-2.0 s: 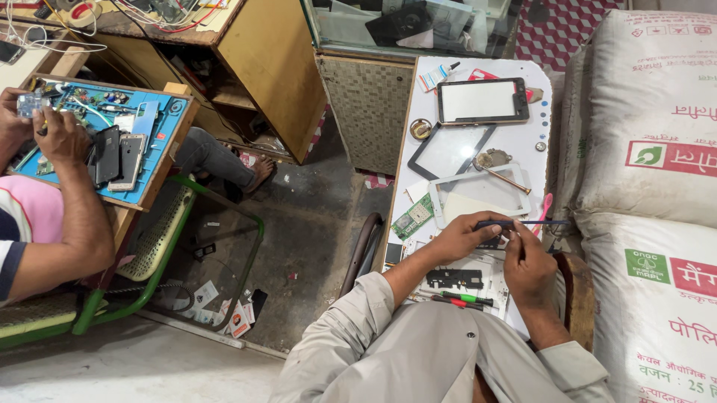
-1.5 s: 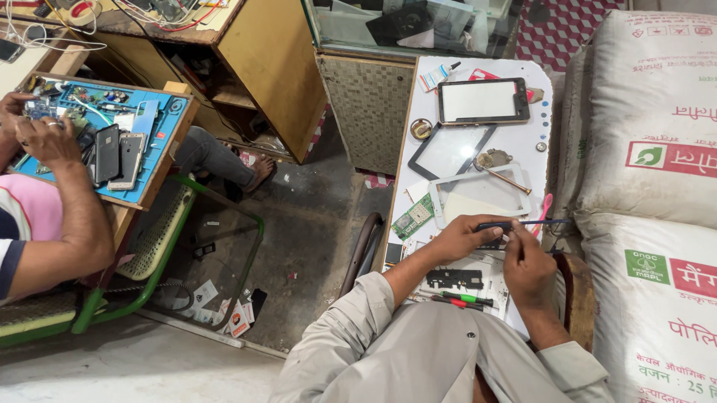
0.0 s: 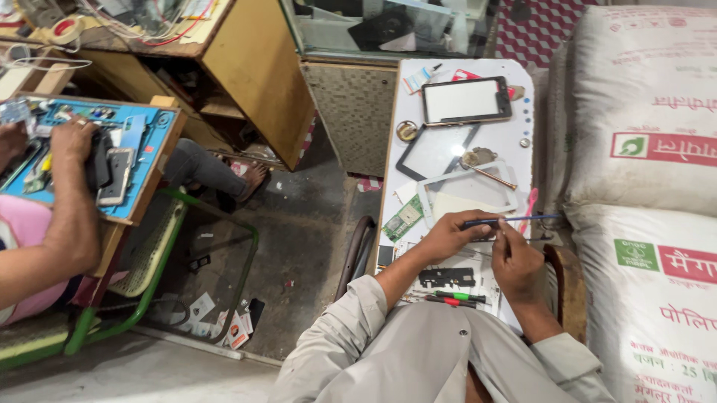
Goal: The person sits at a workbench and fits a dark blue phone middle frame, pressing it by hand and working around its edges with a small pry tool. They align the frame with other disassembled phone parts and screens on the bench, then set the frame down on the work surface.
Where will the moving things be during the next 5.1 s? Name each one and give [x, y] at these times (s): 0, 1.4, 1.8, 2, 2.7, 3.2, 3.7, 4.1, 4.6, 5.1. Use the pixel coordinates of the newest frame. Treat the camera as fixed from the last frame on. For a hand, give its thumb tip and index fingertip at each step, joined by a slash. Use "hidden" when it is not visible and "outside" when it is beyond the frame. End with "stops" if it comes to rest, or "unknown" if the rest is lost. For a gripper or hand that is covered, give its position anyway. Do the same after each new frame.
dark blue phone middle frame: [507, 223] [495, 234] [498, 235] [498, 234] [504, 228] [504, 229] [499, 228] [500, 222] [496, 201] [497, 200]
left hand: [488, 229]/[500, 217] [476, 232]/[488, 228] [477, 232]/[490, 229] [475, 235]/[490, 231] [481, 229]/[498, 222] [480, 230]/[496, 223] [481, 225]/[492, 222] [478, 220]/[490, 216] [448, 203]/[478, 190] [471, 211]/[491, 210]
right hand: [504, 232]/[509, 220] [502, 243]/[507, 237] [511, 241]/[514, 230] [497, 248]/[499, 238] [505, 234]/[508, 224] [513, 232]/[516, 222] [504, 235]/[507, 223] [491, 237]/[493, 227] [479, 239]/[481, 227] [490, 233]/[494, 222]

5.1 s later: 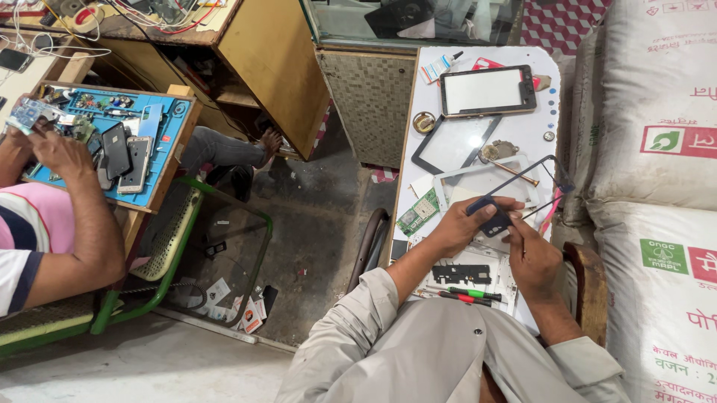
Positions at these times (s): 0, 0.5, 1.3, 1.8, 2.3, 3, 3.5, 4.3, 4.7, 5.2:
dark blue phone middle frame: [519, 195] [529, 189] [523, 173] [521, 175] [521, 176] [521, 180] [502, 180] [518, 175] [511, 172] [513, 170]
left hand: [491, 206]/[511, 205] [500, 215]/[514, 208] [492, 207]/[506, 204] [493, 211]/[507, 207] [496, 215]/[508, 207] [500, 221]/[507, 217] [501, 221]/[506, 208] [494, 212]/[506, 209] stops
right hand: [510, 228]/[514, 217] [528, 226]/[532, 214] [512, 234]/[509, 210] [511, 231]/[511, 208] stops

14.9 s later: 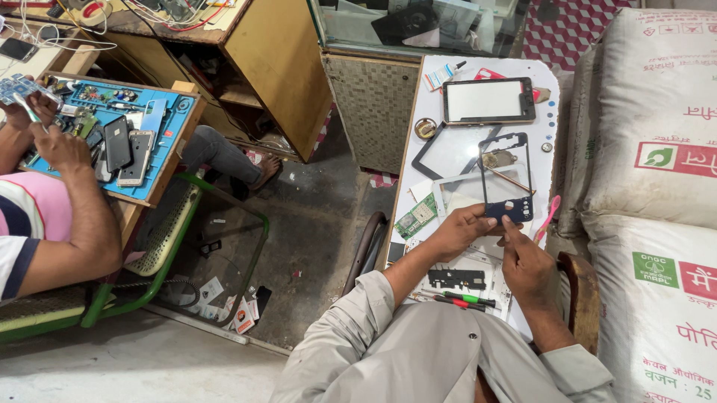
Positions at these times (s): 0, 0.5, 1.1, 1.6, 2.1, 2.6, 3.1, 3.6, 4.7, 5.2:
right hand: [505, 236]/[504, 216] [509, 240]/[505, 217] [504, 235]/[506, 212] [507, 236]/[510, 215] [507, 239]/[506, 217] [511, 239]/[506, 215] [511, 237]/[509, 215] [513, 234]/[511, 219] [511, 234]/[515, 232] [515, 233]/[517, 231]

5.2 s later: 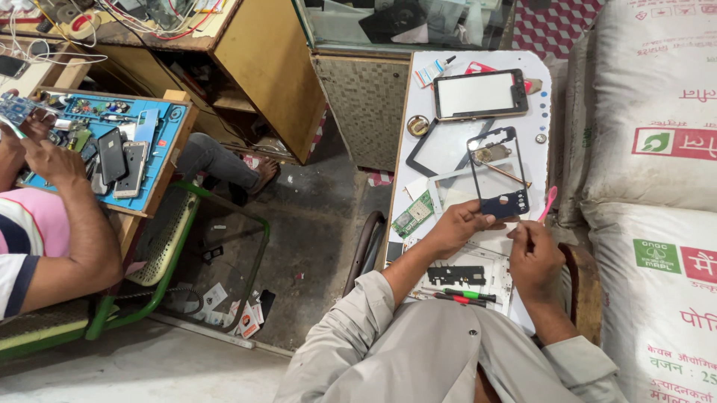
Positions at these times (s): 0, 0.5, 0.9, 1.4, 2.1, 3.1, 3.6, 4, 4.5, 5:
dark blue phone middle frame: [497, 174] [499, 174] [504, 176] [505, 175] [496, 182] [504, 178] [512, 176] [519, 184] [522, 187] [514, 185]
small thin pry tool: [511, 222] [514, 222] [508, 226] [503, 225] [497, 233] [507, 225] hidden hidden hidden hidden
left hand: [491, 218]/[499, 216] [491, 217]/[503, 210] [491, 214]/[504, 209] [492, 217]/[502, 207] [480, 221]/[495, 218] [488, 219]/[502, 206] [486, 210]/[500, 203] [486, 210]/[500, 206] [473, 200]/[495, 208] [486, 211]/[494, 207]
right hand: [514, 227]/[515, 225] [521, 225]/[524, 223] [515, 228]/[519, 225] [514, 228]/[518, 225] [505, 241]/[509, 240] [514, 227]/[516, 225] [520, 225]/[526, 207] [518, 232]/[515, 210] [515, 236]/[504, 214] [513, 234]/[505, 214]

